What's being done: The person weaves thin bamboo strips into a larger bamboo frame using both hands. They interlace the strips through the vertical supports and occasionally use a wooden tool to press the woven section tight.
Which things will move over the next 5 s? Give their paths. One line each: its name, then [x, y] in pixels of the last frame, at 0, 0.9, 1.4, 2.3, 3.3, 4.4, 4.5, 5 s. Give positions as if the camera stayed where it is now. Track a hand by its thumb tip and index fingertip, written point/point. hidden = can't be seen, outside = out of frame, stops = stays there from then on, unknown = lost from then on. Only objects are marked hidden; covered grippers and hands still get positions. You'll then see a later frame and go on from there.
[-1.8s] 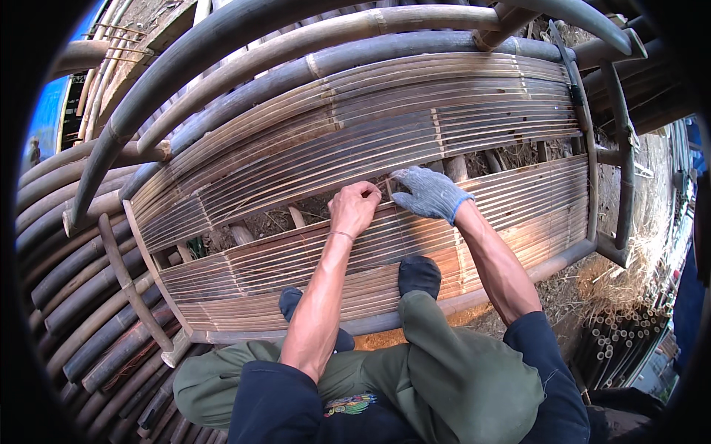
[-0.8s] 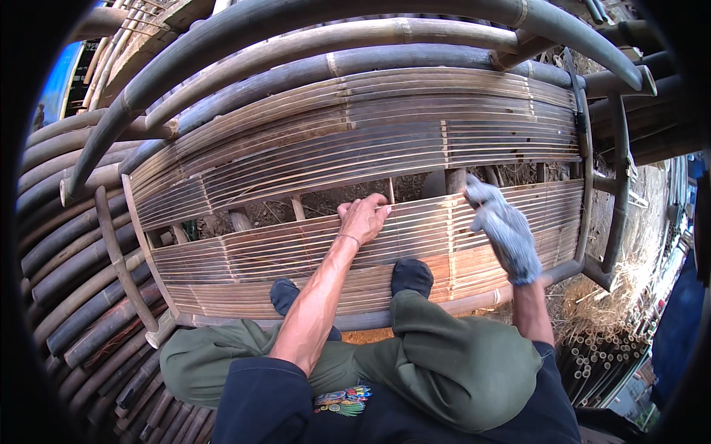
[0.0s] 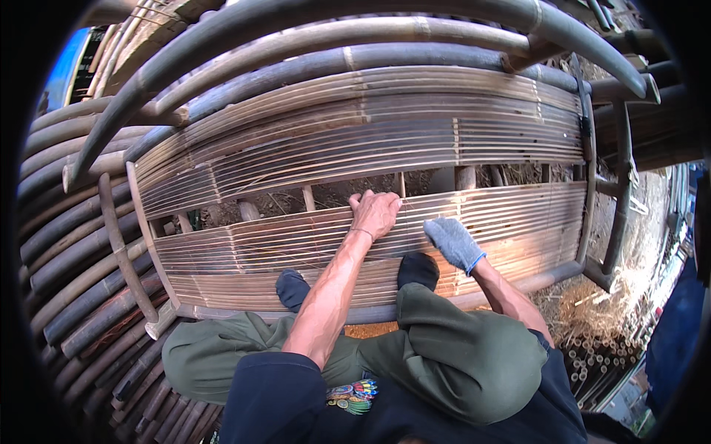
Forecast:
long thin bamboo slat: [402, 199] [314, 210] [314, 210] [319, 210] [325, 211] [344, 211] [347, 210] [345, 202]
thin binding wire: hidden hidden [315, 189] [330, 229] [323, 190] [331, 219] [327, 223] [317, 271]
left hand: [401, 202]/[399, 204] [343, 226]/[349, 237] [307, 207]/[304, 203] [314, 218]/[310, 200] [316, 204]/[315, 203] [317, 213]/[318, 217] [318, 213]/[320, 216] [309, 251]/[316, 231]
right hand: [429, 236]/[430, 232] [397, 202]/[395, 201] [335, 198]/[330, 196] [349, 262]/[353, 260] [334, 204]/[338, 192] [337, 225]/[350, 233] [323, 240]/[332, 241] [365, 224]/[367, 237]

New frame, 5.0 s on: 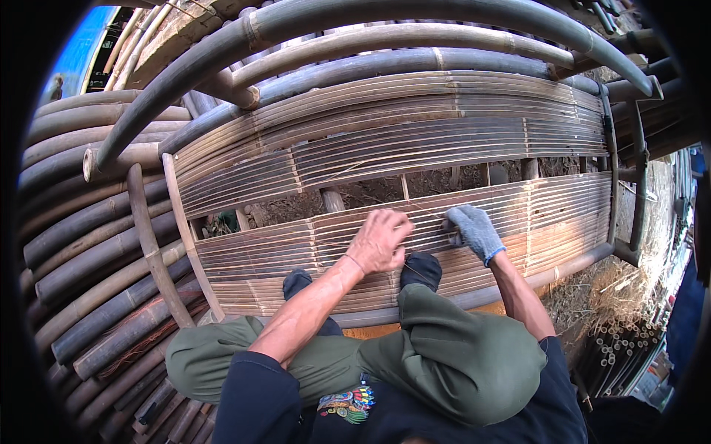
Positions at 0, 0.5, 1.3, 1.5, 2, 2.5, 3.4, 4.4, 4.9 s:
long thin bamboo slat: [407, 201] [407, 201] [407, 201] [407, 201] [407, 201] [407, 201] [407, 201] [379, 207] [360, 200]
thin binding wire: hidden hidden [255, 224] [269, 217] [244, 234] [275, 271] [235, 249] [259, 249] hidden
left hand: [398, 242]/[406, 221] [413, 243]/[407, 236] [242, 229]/[247, 224] [263, 224]/[264, 221] [243, 236]/[245, 235] [240, 224]/[240, 217] [226, 270]/[229, 255] [249, 233]/[247, 227] [244, 224]/[240, 220]
right hand: [454, 211]/[452, 224] [445, 244]/[462, 196] [324, 200]/[330, 200] [280, 221]/[287, 220] [245, 239]/[241, 226] [319, 344]/[324, 340] [240, 223]/[254, 228] [276, 268]/[281, 265] [284, 206]/[294, 209]

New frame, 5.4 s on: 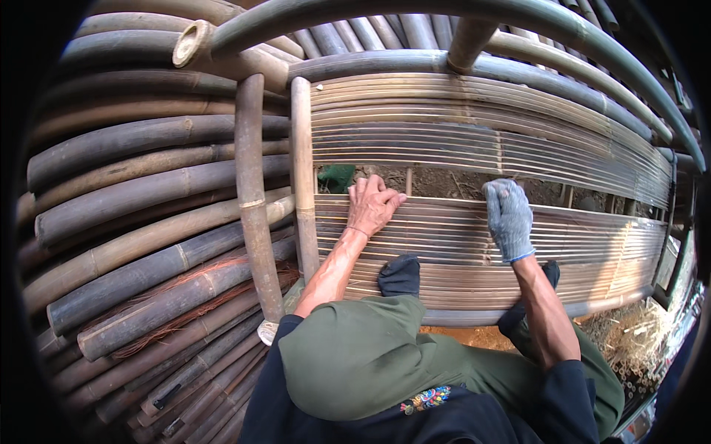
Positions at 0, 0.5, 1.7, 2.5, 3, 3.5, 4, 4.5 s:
long thin bamboo slat: [505, 204] [527, 205] [504, 200] [526, 196] [562, 195] [562, 195] [562, 195] [566, 203]
left hand: [404, 198]/[395, 195] [429, 189]/[429, 184] [391, 197]/[385, 198] [419, 237]/[435, 221] [579, 46]/[558, 10] [591, 30]/[552, 4] [636, 184]/[640, 169] [627, 220]/[619, 215]
right hand: [488, 188]/[487, 186] [546, 185]/[551, 193] [513, 182]/[514, 191] [620, 297]/[619, 300] [607, 215]/[620, 215] [628, 261]/[625, 264] [654, 236]/[658, 233] [660, 178]/[663, 177]

